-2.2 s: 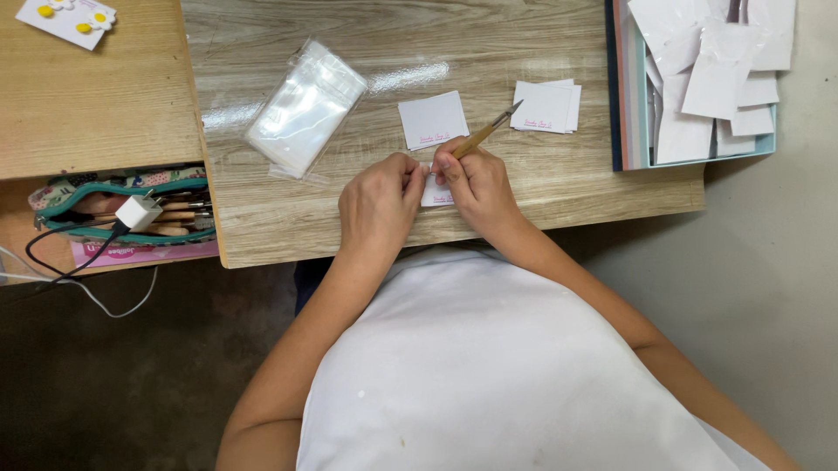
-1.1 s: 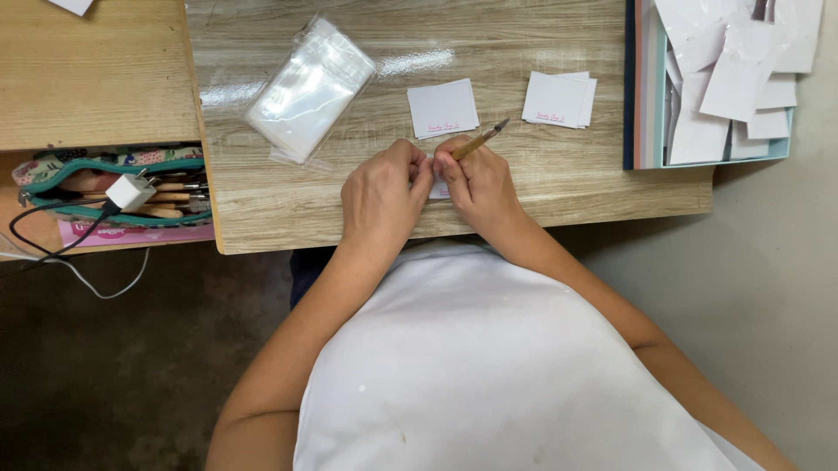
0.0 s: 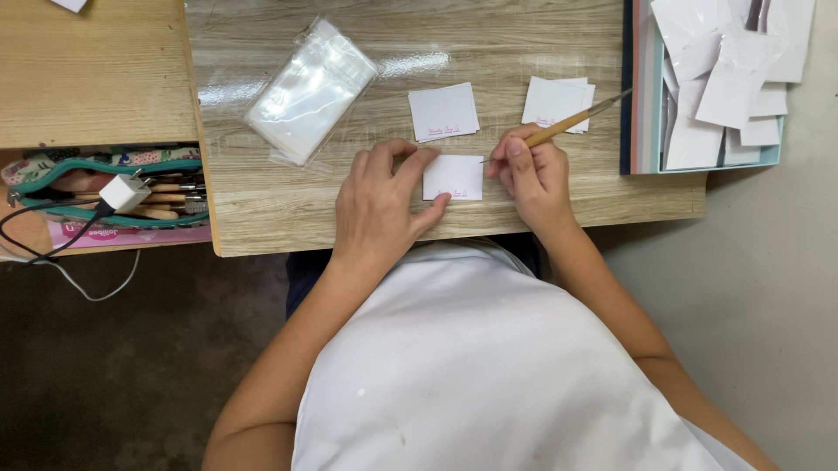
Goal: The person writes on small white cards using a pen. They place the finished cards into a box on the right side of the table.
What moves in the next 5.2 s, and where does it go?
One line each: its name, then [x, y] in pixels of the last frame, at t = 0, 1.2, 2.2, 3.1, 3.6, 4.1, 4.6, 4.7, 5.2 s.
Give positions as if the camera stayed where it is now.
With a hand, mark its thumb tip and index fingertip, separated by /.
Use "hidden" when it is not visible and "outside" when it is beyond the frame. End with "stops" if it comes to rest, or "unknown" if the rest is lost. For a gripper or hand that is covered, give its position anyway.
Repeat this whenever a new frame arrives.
wooden-handled needle tool: [557, 128] [530, 133] [502, 149] [509, 137] [580, 136] [521, 132] [505, 138] [505, 140] [498, 146]
small white card with pink lettering: [453, 178] [453, 176] [451, 178] [453, 177] [444, 188] stops
left hand: [443, 193]/[431, 152] [444, 192]/[432, 153] [444, 194]/[440, 155] [443, 195]/[439, 156] [443, 197]/[419, 181] [440, 176]/[431, 183] [433, 170]/[422, 181] stops
right hand: [514, 137]/[497, 158] [491, 144]/[478, 165] [474, 156]/[471, 167] [478, 147]/[470, 164] [542, 138]/[513, 149] [491, 143]/[471, 162] [466, 151]/[453, 175] [467, 152]/[453, 178] [463, 157]/[455, 187]

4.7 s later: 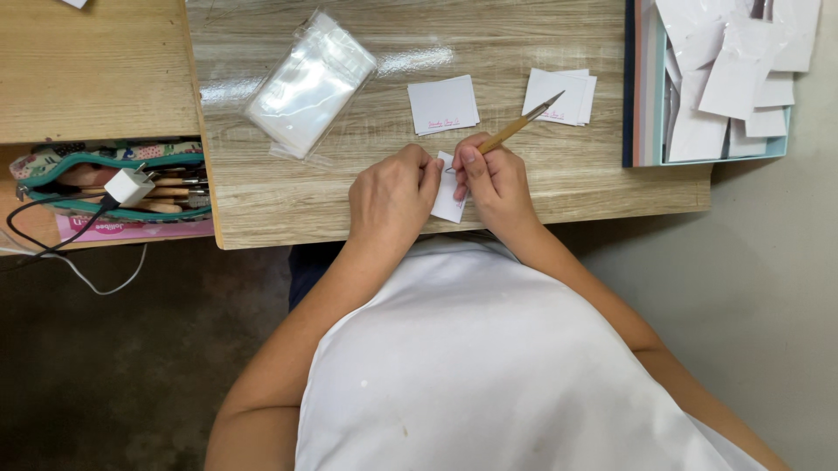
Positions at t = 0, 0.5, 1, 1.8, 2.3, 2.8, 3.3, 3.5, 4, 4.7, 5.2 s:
wooden-handled needle tool: [505, 132] [499, 139] [493, 142] [496, 143] [497, 149] [496, 146] [494, 147] [513, 134] [506, 169] [484, 162] [475, 170]
left hand: [433, 162]/[422, 175] [433, 161]/[424, 174] [433, 163]/[423, 173] [434, 163]/[423, 174] [433, 163]/[424, 174] [434, 162]/[423, 175] [434, 163]/[424, 175] [434, 164]/[425, 172] [426, 197]/[421, 198] [423, 189]/[417, 197] [421, 188]/[414, 198]
right hand: [467, 144]/[453, 171] [463, 149]/[456, 180] [457, 151]/[454, 182] [459, 153]/[452, 176] [453, 156]/[447, 176] [460, 153]/[450, 177] [456, 154]/[448, 179] [478, 142]/[459, 166] [473, 169]/[456, 194] [447, 171]/[444, 199] [437, 179]/[437, 196]

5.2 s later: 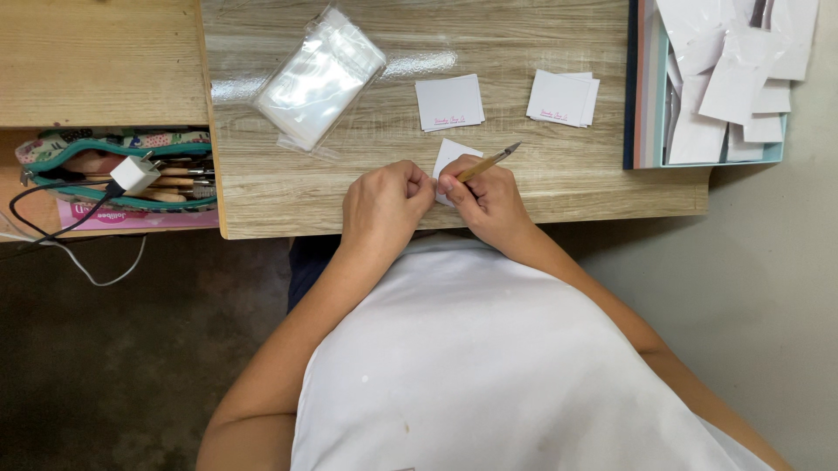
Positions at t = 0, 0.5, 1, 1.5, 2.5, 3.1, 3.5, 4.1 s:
wooden-handled needle tool: [479, 167] [476, 171] [509, 148] [496, 160] [484, 165] [543, 192] stops
small white card with pink lettering: [456, 173] [455, 172] [454, 174] [454, 175] [454, 175] [462, 182] [469, 168] [475, 172]
left hand: [426, 184]/[418, 194] [426, 185]/[420, 195] [426, 182]/[421, 193] [430, 183]/[425, 194] [430, 184]/[423, 193] [434, 186]/[430, 192] [434, 149]/[431, 157] [453, 162]/[447, 159]
right hand: [442, 175]/[441, 192] [436, 177]/[436, 187] [471, 157]/[457, 169] [464, 167]/[458, 171] [447, 173]/[437, 175] [515, 150]/[496, 125] [487, 171]/[491, 169] [493, 160]/[497, 161]

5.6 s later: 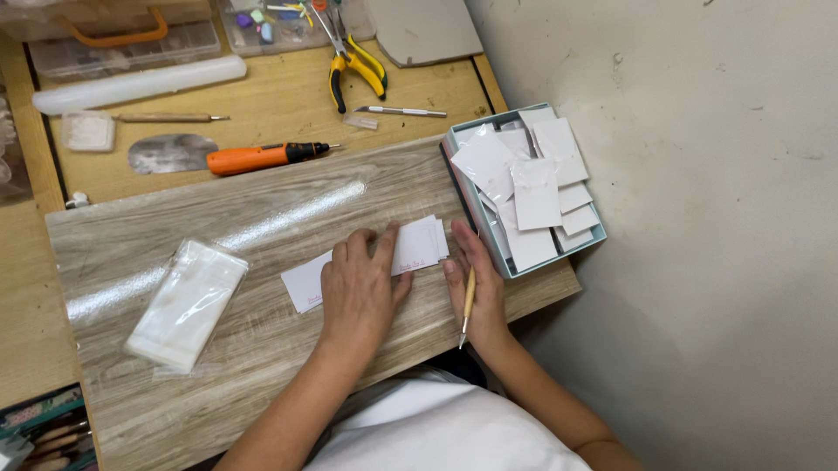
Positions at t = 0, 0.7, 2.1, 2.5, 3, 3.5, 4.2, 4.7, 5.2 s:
wooden-handled needle tool: [469, 296] [453, 296] [343, 308] [341, 313] [388, 324] [399, 335] [391, 308] [368, 304] [352, 302]
small white card with pink lettering: [309, 283] [309, 283] [304, 286] [299, 294] [329, 323] [332, 337] stops
left hand: [406, 277]/[393, 225] [403, 280]/[376, 233] [299, 310]/[278, 271] [303, 316]/[273, 269] [299, 325]/[300, 322] [300, 339]/[302, 330] [304, 342]/[304, 334] [303, 342]/[303, 341] [300, 339]/[303, 345]
right hand: [448, 259]/[458, 224] [431, 272]/[447, 225] [308, 298]/[291, 270] [311, 317]/[290, 281] [354, 332]/[344, 274] [360, 324]/[353, 285] [346, 317]/[333, 315] [335, 313]/[327, 330] [320, 318]/[323, 343]

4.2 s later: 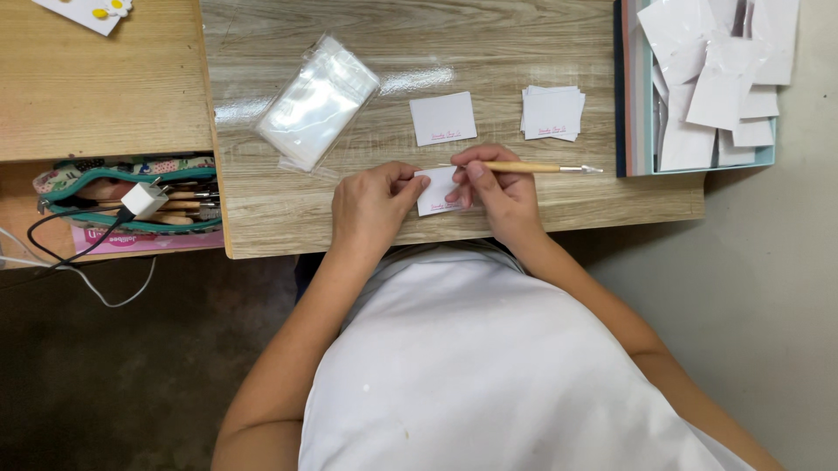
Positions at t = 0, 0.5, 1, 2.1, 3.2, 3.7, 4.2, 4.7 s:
wooden-handled needle tool: [521, 166] [499, 155] [481, 149] [472, 155] [465, 159] [463, 145] [462, 153] [459, 153]
right hand: [472, 162]/[456, 159] [464, 153]/[446, 173] [446, 156]/[437, 185] [439, 159]/[433, 184] [434, 164]/[430, 186] [433, 153]/[431, 181] [430, 162]/[428, 184] [429, 163]/[426, 179]

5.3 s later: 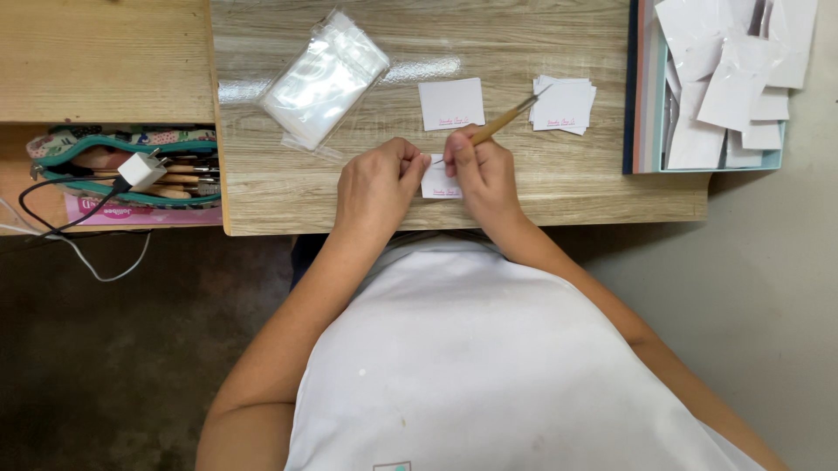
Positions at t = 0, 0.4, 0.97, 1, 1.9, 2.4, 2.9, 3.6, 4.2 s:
wooden-handled needle tool: [492, 127] [511, 125] [562, 159] [566, 159] [526, 133] [505, 133] [503, 133] [476, 149] [462, 160]
left hand: [420, 161]/[414, 167] [429, 171]/[421, 174] [424, 165]/[423, 170] [422, 162]/[423, 168] [420, 198]/[408, 143] [421, 198]/[409, 146] [422, 198]/[412, 146] [443, 191]/[438, 154] [440, 193]/[435, 155]
right hand: [457, 132]/[444, 161] [481, 130]/[458, 159] [534, 153]/[499, 164] [540, 151]/[504, 163] [488, 133]/[471, 160] [466, 140]/[458, 170] [465, 140]/[456, 166] [447, 152]/[451, 168] [437, 158]/[448, 172]

